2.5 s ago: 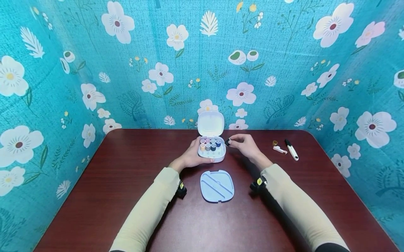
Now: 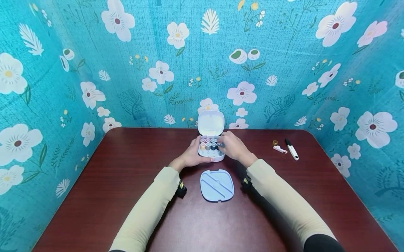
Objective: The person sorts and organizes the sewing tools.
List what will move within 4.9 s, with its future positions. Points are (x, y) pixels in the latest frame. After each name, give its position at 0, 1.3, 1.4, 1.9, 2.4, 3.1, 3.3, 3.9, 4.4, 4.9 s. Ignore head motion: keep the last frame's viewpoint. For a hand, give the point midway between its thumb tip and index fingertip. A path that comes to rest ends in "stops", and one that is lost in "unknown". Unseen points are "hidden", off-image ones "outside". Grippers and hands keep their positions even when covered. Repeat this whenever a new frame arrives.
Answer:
light blue divider tray: (217, 185) (217, 185) (217, 185) (217, 185) (217, 186) (217, 185) (218, 183) (219, 170) (216, 154) (211, 142)
right hand: (222, 146) (218, 155) (217, 157) (214, 174) (214, 182) (215, 182) (216, 179) (217, 164) (215, 150) (212, 136)

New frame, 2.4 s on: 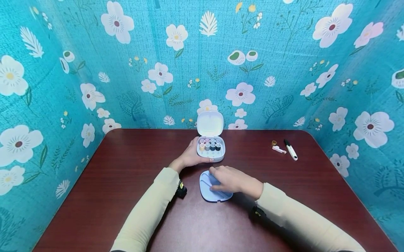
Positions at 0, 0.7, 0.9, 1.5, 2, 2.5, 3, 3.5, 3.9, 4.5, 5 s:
light blue divider tray: (216, 186) (216, 185) (217, 183) (218, 170) (215, 155) (210, 142) (210, 143) (210, 144) stops
right hand: (213, 183) (214, 183) (215, 180) (216, 165) (214, 151) (211, 137) (211, 138) (211, 142) (210, 142) stops

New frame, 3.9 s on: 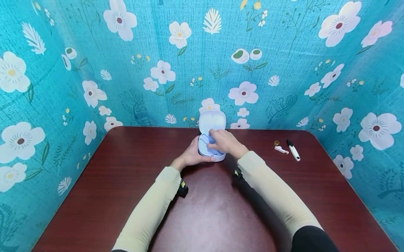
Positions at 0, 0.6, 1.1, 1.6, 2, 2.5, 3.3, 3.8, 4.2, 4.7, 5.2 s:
left hand: (211, 147) (212, 147) (212, 146) (212, 146) (209, 140) (202, 127) (205, 125) (205, 127) (205, 126) (205, 128) (206, 133)
right hand: (212, 142) (213, 143) (213, 145) (215, 145) (225, 134) (229, 122) (229, 120) (229, 124) (229, 123) (227, 128) (226, 134)

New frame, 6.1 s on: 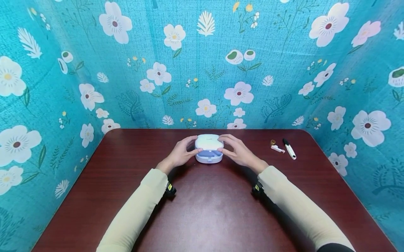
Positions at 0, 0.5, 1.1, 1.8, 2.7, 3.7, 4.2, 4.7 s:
sewing box with hinged lid: (209, 148) (209, 149) (209, 149) (209, 149) (209, 140) stops
right hand: (221, 145) (221, 145) (221, 146) (221, 146) (224, 122) (242, 126) (280, 132) (292, 147)

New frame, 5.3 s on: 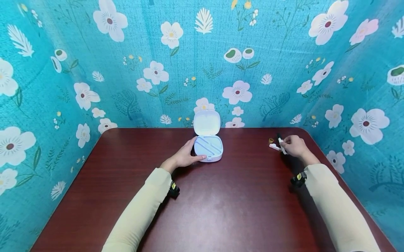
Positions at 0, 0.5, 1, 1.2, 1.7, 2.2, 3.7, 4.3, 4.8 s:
white thread snips with black cap: (282, 143) (258, 136) (236, 136) (223, 138) (208, 144) stops
small pink needle case: (277, 148) (277, 148) (277, 148) (277, 148) (277, 148) (277, 148) (276, 148) (269, 147) (251, 143)
right hand: (285, 144) (261, 136) (240, 136) (227, 139) (212, 144) (212, 144) (279, 148) (275, 149) (256, 146)

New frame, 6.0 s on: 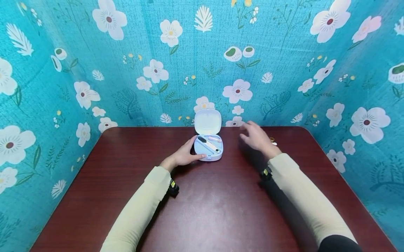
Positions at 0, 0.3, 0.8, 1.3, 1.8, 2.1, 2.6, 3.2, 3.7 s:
gold thimble ring: (272, 139) (267, 139) (260, 139) (252, 139) (220, 141) (212, 143) (199, 145) stops
right hand: (244, 132) (267, 131) (272, 138) (254, 134) (223, 139) (214, 142) (205, 144) (252, 140) (260, 147)

